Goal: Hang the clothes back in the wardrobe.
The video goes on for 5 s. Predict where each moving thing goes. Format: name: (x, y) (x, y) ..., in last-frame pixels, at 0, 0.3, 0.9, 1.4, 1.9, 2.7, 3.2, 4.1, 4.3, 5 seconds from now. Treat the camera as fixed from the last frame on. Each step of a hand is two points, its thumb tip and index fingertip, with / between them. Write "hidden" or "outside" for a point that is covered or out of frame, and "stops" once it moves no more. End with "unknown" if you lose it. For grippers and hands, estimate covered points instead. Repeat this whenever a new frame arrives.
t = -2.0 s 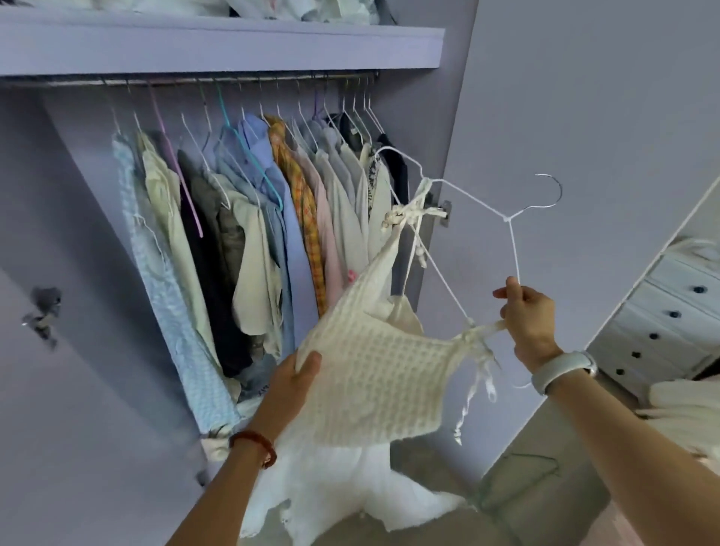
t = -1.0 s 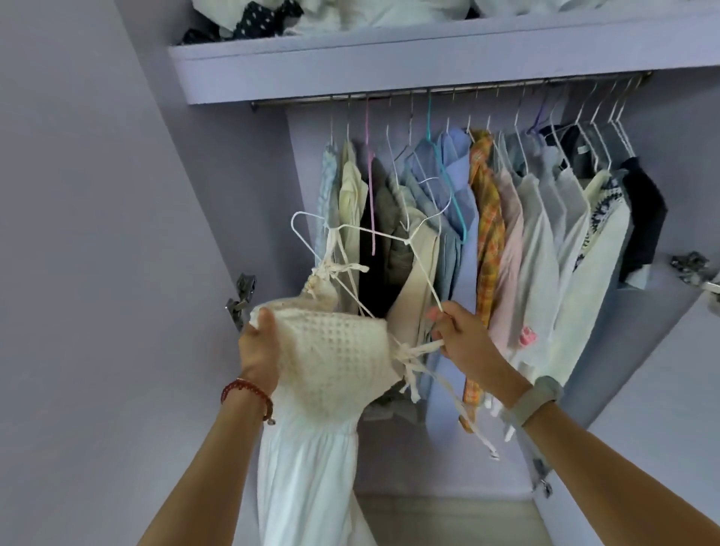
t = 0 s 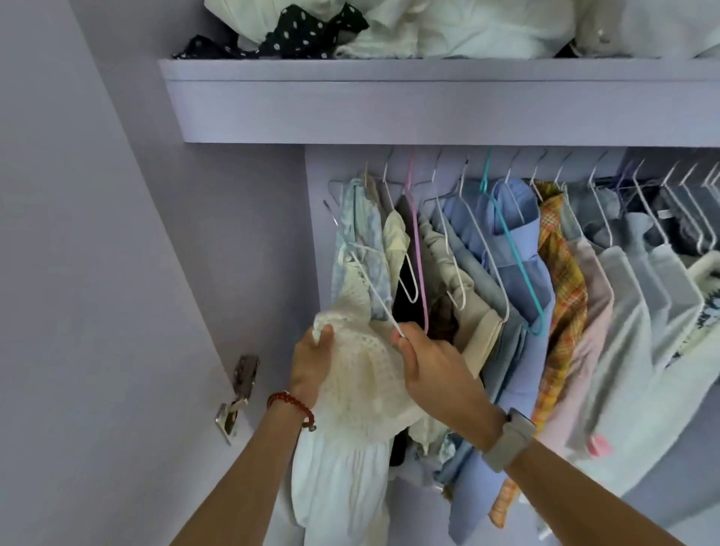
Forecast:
white knit-top dress: (351, 417) (336, 416) (331, 399) (335, 426) (323, 452) (316, 455) (310, 490) (327, 424) (336, 398) (323, 318)
white wire hanger: (366, 270) (370, 254) (331, 225) (326, 304) (298, 307) (288, 278) (285, 336) (324, 246) (389, 232) (353, 213)
left hand: (338, 320)/(332, 328) (308, 316)/(307, 322) (292, 299)/(290, 299) (293, 346)/(287, 342) (285, 362)/(291, 358) (276, 372)/(278, 368) (277, 400)/(291, 402) (296, 351)/(305, 346) (301, 320)/(311, 320) (285, 189)/(290, 188)
right hand: (397, 336)/(390, 336) (387, 310)/(385, 308) (340, 266)/(332, 260) (355, 371)/(348, 366) (326, 367)/(314, 365) (304, 321)/(290, 321) (306, 408)/(293, 393) (326, 292)/(317, 279) (388, 284)/(380, 281) (357, 255)/(351, 251)

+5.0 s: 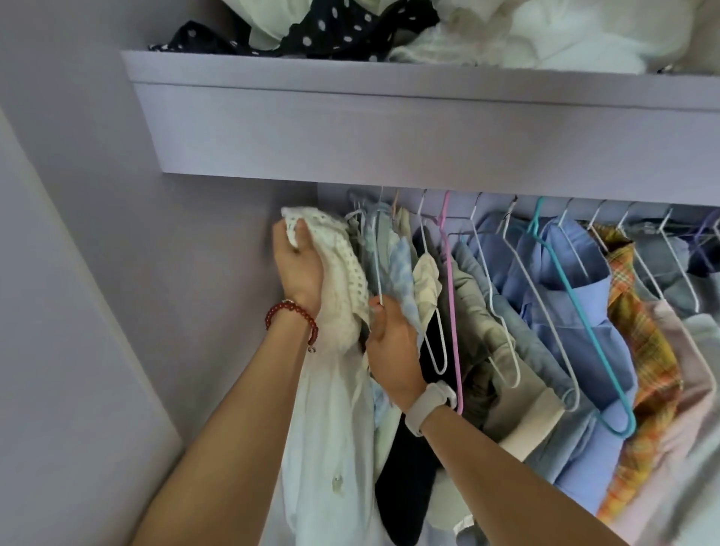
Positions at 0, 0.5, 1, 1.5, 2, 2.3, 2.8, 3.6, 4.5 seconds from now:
white knit-top dress: (332, 371) (333, 390) (339, 400) (339, 424) (335, 450) (335, 450) hidden hidden hidden
white wire hanger: (377, 253) (374, 245) (385, 233) (376, 244) (376, 244) hidden hidden hidden hidden
left hand: (296, 222)/(302, 220) (308, 275)/(306, 273) (351, 318)/(331, 303) (333, 304)/(321, 291) (485, 504)/(463, 436) outside unknown
right hand: (381, 306)/(372, 299) (387, 291)/(374, 292) (395, 274)/(386, 276) (391, 302)/(395, 270) outside/(607, 511) outside unknown

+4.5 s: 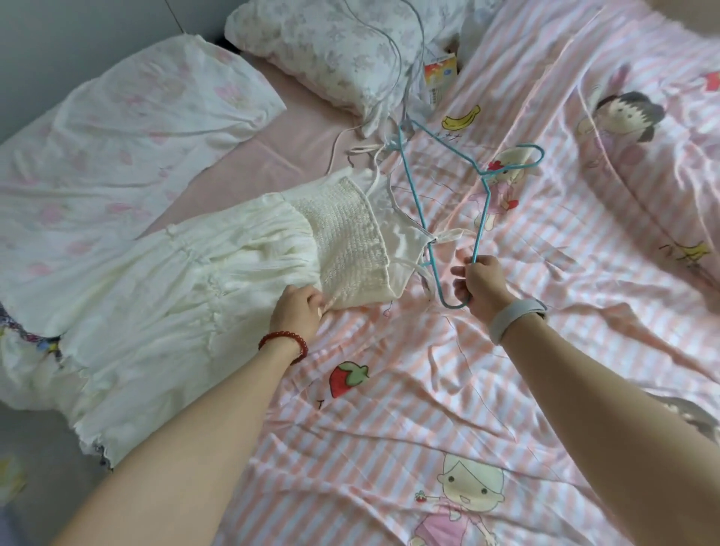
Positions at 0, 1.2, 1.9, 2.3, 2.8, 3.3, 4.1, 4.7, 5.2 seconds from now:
cream smocked dress with embroidered hem: (225, 281) (233, 342) (257, 350) (239, 326) (246, 342) (102, 331) (23, 346) (64, 409) (113, 416)
teal hanger with strap hooks: (456, 203) (477, 242) (481, 171) (434, 196) (429, 173) outside hidden outside (323, 107)
left hand: (313, 294)/(321, 303) (367, 256)/(358, 254) (320, 132)/(327, 120) (220, 69)/(233, 44) (239, 161)/(244, 131) outside (75, 389)/(26, 422) outside (47, 464)/(57, 474)
right hand: (469, 270)/(458, 259) (471, 302)/(467, 289) (517, 261)/(499, 260) (524, 281)/(503, 295) (487, 278)/(467, 292) outside unknown

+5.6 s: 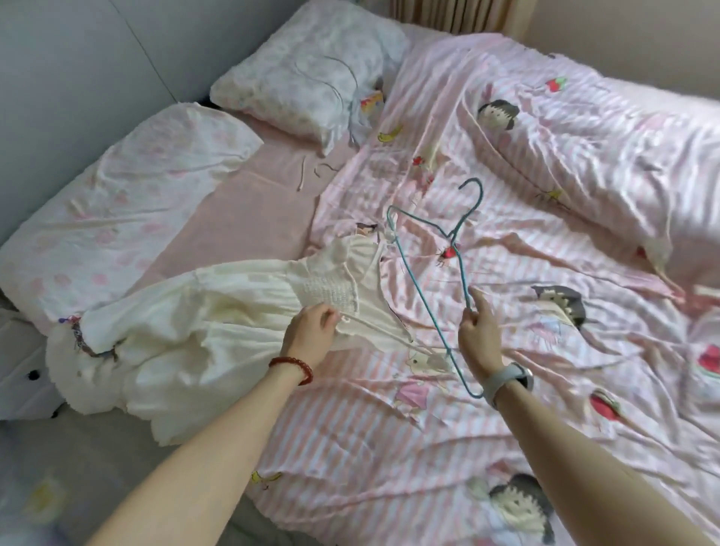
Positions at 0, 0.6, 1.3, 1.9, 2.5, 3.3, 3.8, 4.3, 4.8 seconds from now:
cream smocked dress with embroidered hem: (236, 326) (266, 313) (254, 323) (231, 352) outside hidden hidden hidden hidden
teal hanger with strap hooks: (439, 281) (439, 301) (434, 301) (379, 259) outside hidden hidden hidden hidden
left hand: (336, 313)/(337, 323) (337, 374)/(312, 308) (311, 342)/(304, 340) (222, 344)/(231, 347) outside unknown
right hand: (469, 312)/(466, 290) (466, 323)/(464, 324) (468, 288)/(457, 292) (419, 242)/(410, 250) (254, 536)/outside unknown

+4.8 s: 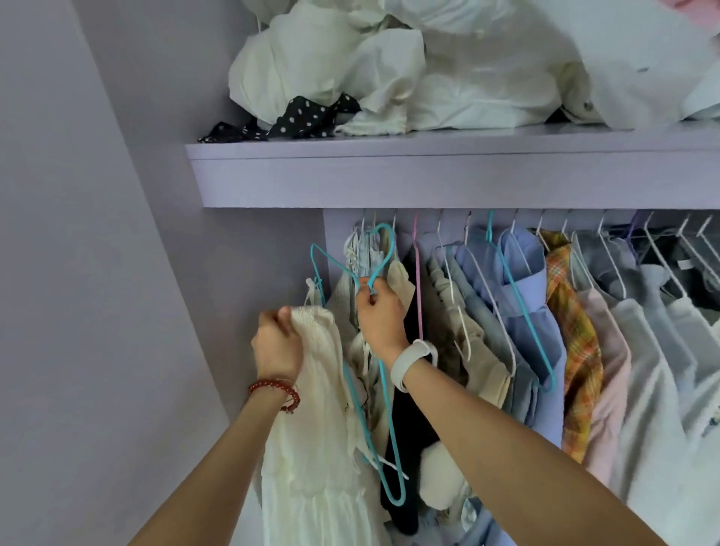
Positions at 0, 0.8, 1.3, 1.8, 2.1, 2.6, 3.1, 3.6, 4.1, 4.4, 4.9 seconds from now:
white knit-top dress: (343, 304) (343, 304) (343, 304) (343, 304) (343, 304) (343, 304) (343, 304) (343, 304) (343, 304) (343, 304) (344, 409)
white wire hanger: (363, 234) (363, 234) (363, 234) (363, 234) (363, 234) (363, 234) (363, 234) (363, 234) (363, 234) (363, 234) (336, 258)
cream smocked dress with embroidered hem: (309, 439) (337, 415) (336, 408) (335, 412) (335, 433) (344, 415) (345, 441) (343, 436) (340, 433) (333, 445) (325, 435)
teal hanger with strap hooks: (366, 343) (360, 311) (350, 285) (363, 279) (361, 276) (369, 273) (365, 286) (359, 287) (343, 282) (308, 261) (311, 275)
light blue checked garment: (369, 257) (369, 257) (369, 257) (369, 257) (369, 257) (369, 257) (369, 257) (369, 257) (369, 257) (369, 257) (343, 289)
pale yellow garment: (398, 281) (398, 281) (398, 281) (398, 281) (398, 281) (398, 281) (398, 281) (398, 281) (398, 281) (405, 282) (371, 306)
left hand: (278, 304)/(280, 319) (295, 290)/(297, 296) (292, 291)/(296, 296) (305, 289)/(307, 297) (321, 338)/(307, 337) (323, 313)/(321, 319) (350, 360)/(331, 357) (350, 318)/(350, 326) (341, 284)/(354, 280) (292, 291)/(301, 282) (317, 285)/(322, 273)
right hand: (364, 285)/(358, 287) (365, 261)/(371, 238) (353, 231)/(352, 223) (362, 288)/(371, 259) (380, 319)/(384, 296) (400, 319)/(397, 296) (395, 332)/(387, 325) (385, 334)/(375, 327) (379, 319)/(376, 322) (373, 316)/(387, 297) (333, 309)/(340, 301)

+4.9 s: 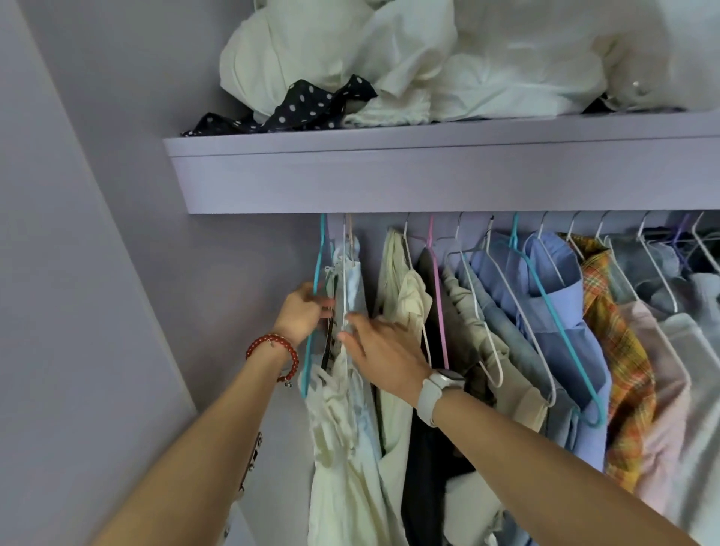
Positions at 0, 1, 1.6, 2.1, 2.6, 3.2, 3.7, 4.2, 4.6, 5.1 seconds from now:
white knit-top dress: (354, 439) (358, 470) hidden hidden hidden hidden hidden hidden hidden hidden
cream smocked dress with embroidered hem: (332, 462) (334, 479) outside stops
teal hanger with strap hooks: (316, 287) (324, 281) (330, 306) stops
light blue checked garment: (352, 304) (366, 336) stops
pink hanger with black garment: (433, 349) (420, 384) (434, 379) (435, 392) (444, 406) (467, 403) (463, 401) (465, 371) (459, 373) (458, 370)
teal hanger with blue jeans: (557, 321) (557, 321) (533, 270) (530, 300) (530, 308) (559, 321) (561, 333) (544, 296) (533, 303) (523, 304)
blue collared shirt: (574, 366) (574, 366) (575, 425) (555, 469) (562, 491) (631, 488) (625, 469) (625, 469) (625, 469) (594, 449)
orange plaid shirt: (624, 360) (624, 360) (630, 382) (611, 439) (611, 439) (611, 439) (636, 458) (617, 439) (617, 453) (606, 448)
left hand: (323, 299)/(328, 285) (330, 310)/(314, 274) (464, 313)/(437, 282) (442, 338)/(438, 288) (458, 340)/(456, 289) (497, 352)/(473, 305) (507, 324)/(465, 286) (561, 338)/(545, 300) (532, 341)/(515, 317) (523, 341)/(501, 307)
right hand: (341, 328)/(349, 318) (414, 315)/(407, 296) (547, 322)/(544, 299) (538, 342)/(535, 322) (542, 349)/(536, 323) (569, 378)/(564, 343) (608, 361)/(593, 331) (634, 363)/(627, 353) (618, 362)/(602, 326) (573, 362)/(576, 332)

